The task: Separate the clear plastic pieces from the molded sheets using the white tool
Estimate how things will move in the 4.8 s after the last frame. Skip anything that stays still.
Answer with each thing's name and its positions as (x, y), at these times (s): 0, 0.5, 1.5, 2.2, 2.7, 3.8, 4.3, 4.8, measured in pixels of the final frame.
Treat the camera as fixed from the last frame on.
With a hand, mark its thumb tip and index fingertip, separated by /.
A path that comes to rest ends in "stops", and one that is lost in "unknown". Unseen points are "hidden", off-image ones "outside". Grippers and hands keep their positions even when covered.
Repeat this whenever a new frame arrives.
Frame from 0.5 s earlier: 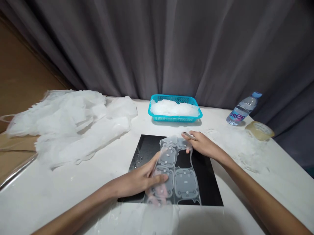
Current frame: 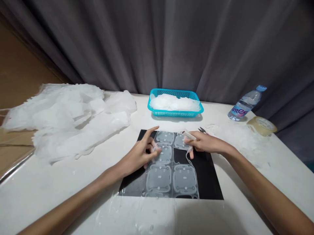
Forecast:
translucent molded plastic sheet: (172, 167) (170, 168) (170, 170) (169, 171) (166, 171) (166, 172) (166, 173) (165, 169)
long white tool: (189, 136) (191, 145) (186, 158) (184, 159) (183, 163) (182, 159) (187, 152) (187, 153)
left hand: (163, 150)/(161, 130) (162, 156)/(161, 150) (164, 155)/(162, 140) (160, 154)/(161, 139) (157, 155)/(156, 139) (158, 155)/(157, 136) stops
right hand: (182, 143)/(187, 145) (185, 144)/(198, 147) (169, 153)/(167, 154) (167, 155)/(165, 155) (166, 154)/(164, 154) (166, 153)/(165, 153) (170, 144)/(171, 147) (169, 146)/(169, 148)

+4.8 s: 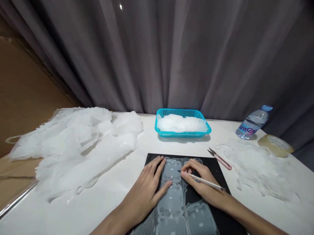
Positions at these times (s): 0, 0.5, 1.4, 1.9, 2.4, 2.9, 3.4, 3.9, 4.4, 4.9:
translucent molded plastic sheet: (181, 203) (178, 200) (178, 199) (179, 199) (180, 201) (182, 207) (184, 208) (185, 207) (187, 208) (188, 208)
long white tool: (204, 181) (202, 181) (201, 183) (200, 187) (201, 186) (203, 186) (208, 182) (209, 174) (202, 192) (202, 191)
left hand: (169, 183)/(169, 159) (169, 184)/(169, 160) (169, 183)/(167, 161) (168, 183)/(167, 160) (169, 182)/(168, 159) (173, 191)/(170, 158) (175, 186)/(168, 158) (177, 188)/(171, 158) (177, 192)/(171, 158) (177, 191)/(175, 163)
right hand: (182, 172)/(183, 175) (181, 173)/(183, 176) (181, 174)/(182, 177) (180, 177)/(179, 179) (182, 176)/(179, 177) (183, 174)/(182, 170) (186, 170)/(185, 170) (189, 165)/(187, 165) (182, 189)/(179, 189) (182, 188)/(180, 187)

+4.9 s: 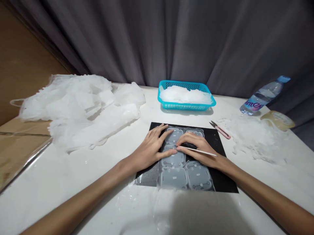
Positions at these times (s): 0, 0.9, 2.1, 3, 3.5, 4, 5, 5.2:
translucent molded plastic sheet: (184, 163) (183, 163) (184, 163) (179, 167) (179, 168) (180, 169) (176, 166) (175, 167)
long white tool: (197, 151) (196, 157) (225, 139) (181, 162) (189, 159) (194, 160) (186, 161) (190, 163)
small square clear plastic piece: hidden hidden (168, 134) (166, 135) (167, 136) (169, 137) (156, 145) (158, 147)
left hand: (175, 151)/(173, 131) (177, 152)/(173, 128) (175, 134)/(171, 136) (176, 138)/(172, 137) (177, 139)/(176, 139) (178, 137)/(179, 140) (160, 153)/(160, 146) (164, 152)/(161, 150)
right hand: (179, 148)/(177, 148) (179, 150)/(176, 148) (198, 121)/(185, 126) (178, 144)/(181, 145) (176, 145)/(176, 140) (180, 143)/(179, 144) (180, 145)/(181, 149) (180, 148)/(184, 155)

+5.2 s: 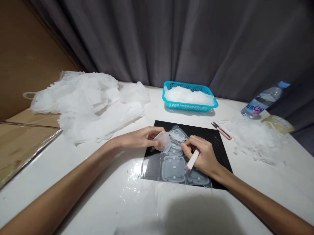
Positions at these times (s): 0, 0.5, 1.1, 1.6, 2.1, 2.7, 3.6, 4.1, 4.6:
translucent molded plastic sheet: (179, 162) (182, 161) (182, 162) (185, 162) (186, 168) (186, 165) (185, 159) (183, 161) (187, 160)
long white tool: (193, 159) (196, 156) (190, 160) (193, 143) (194, 167) (201, 149) (212, 159) (202, 171) (215, 165)
small square clear plastic piece: (163, 142) (168, 141) (154, 123) (167, 136) (172, 143) (181, 136) hidden hidden hidden
left hand: (169, 147)/(165, 145) (178, 145)/(177, 138) (158, 118)/(155, 121) (176, 131)/(171, 131) (180, 139)/(174, 137) (180, 137)/(177, 131) (179, 164)/(186, 149) (182, 161)/(169, 162) (185, 164)/(192, 143)
right hand: (184, 144)/(188, 151) (182, 142)/(179, 131) (187, 139)/(183, 140) (192, 131)/(189, 124) (182, 151)/(181, 144) (191, 131)/(192, 137) (196, 149)/(196, 141) (192, 155)/(201, 160) (205, 152)/(217, 162)

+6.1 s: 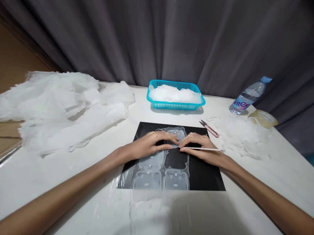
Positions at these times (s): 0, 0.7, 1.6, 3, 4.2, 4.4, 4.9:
left hand: (173, 149)/(181, 145) (172, 149)/(178, 148) (175, 159)/(177, 149) (171, 154)/(179, 149) (169, 153)/(179, 149) stops

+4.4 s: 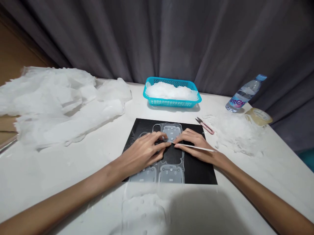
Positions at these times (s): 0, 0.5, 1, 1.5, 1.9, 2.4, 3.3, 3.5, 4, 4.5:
long white tool: (195, 147) (194, 148) (194, 154) (193, 157) (194, 156) (189, 154) (184, 164) (187, 155) (200, 139) (205, 166)
left hand: (163, 149)/(172, 144) (162, 150)/(172, 145) (161, 150)/(171, 145) (162, 151)/(172, 145) (164, 151)/(171, 149) (170, 144)/(169, 153) (167, 143)/(167, 147) (166, 145)/(164, 150) (166, 147)/(164, 152) (166, 141)/(170, 139)
right hand: (177, 147)/(174, 146) (177, 147)/(174, 146) (178, 146)/(174, 147) (176, 146)/(173, 144) (177, 145)/(170, 140) (175, 146)/(170, 143) (173, 147)/(165, 137) (176, 140)/(171, 131) (189, 125)/(185, 121) (182, 147)/(173, 143)

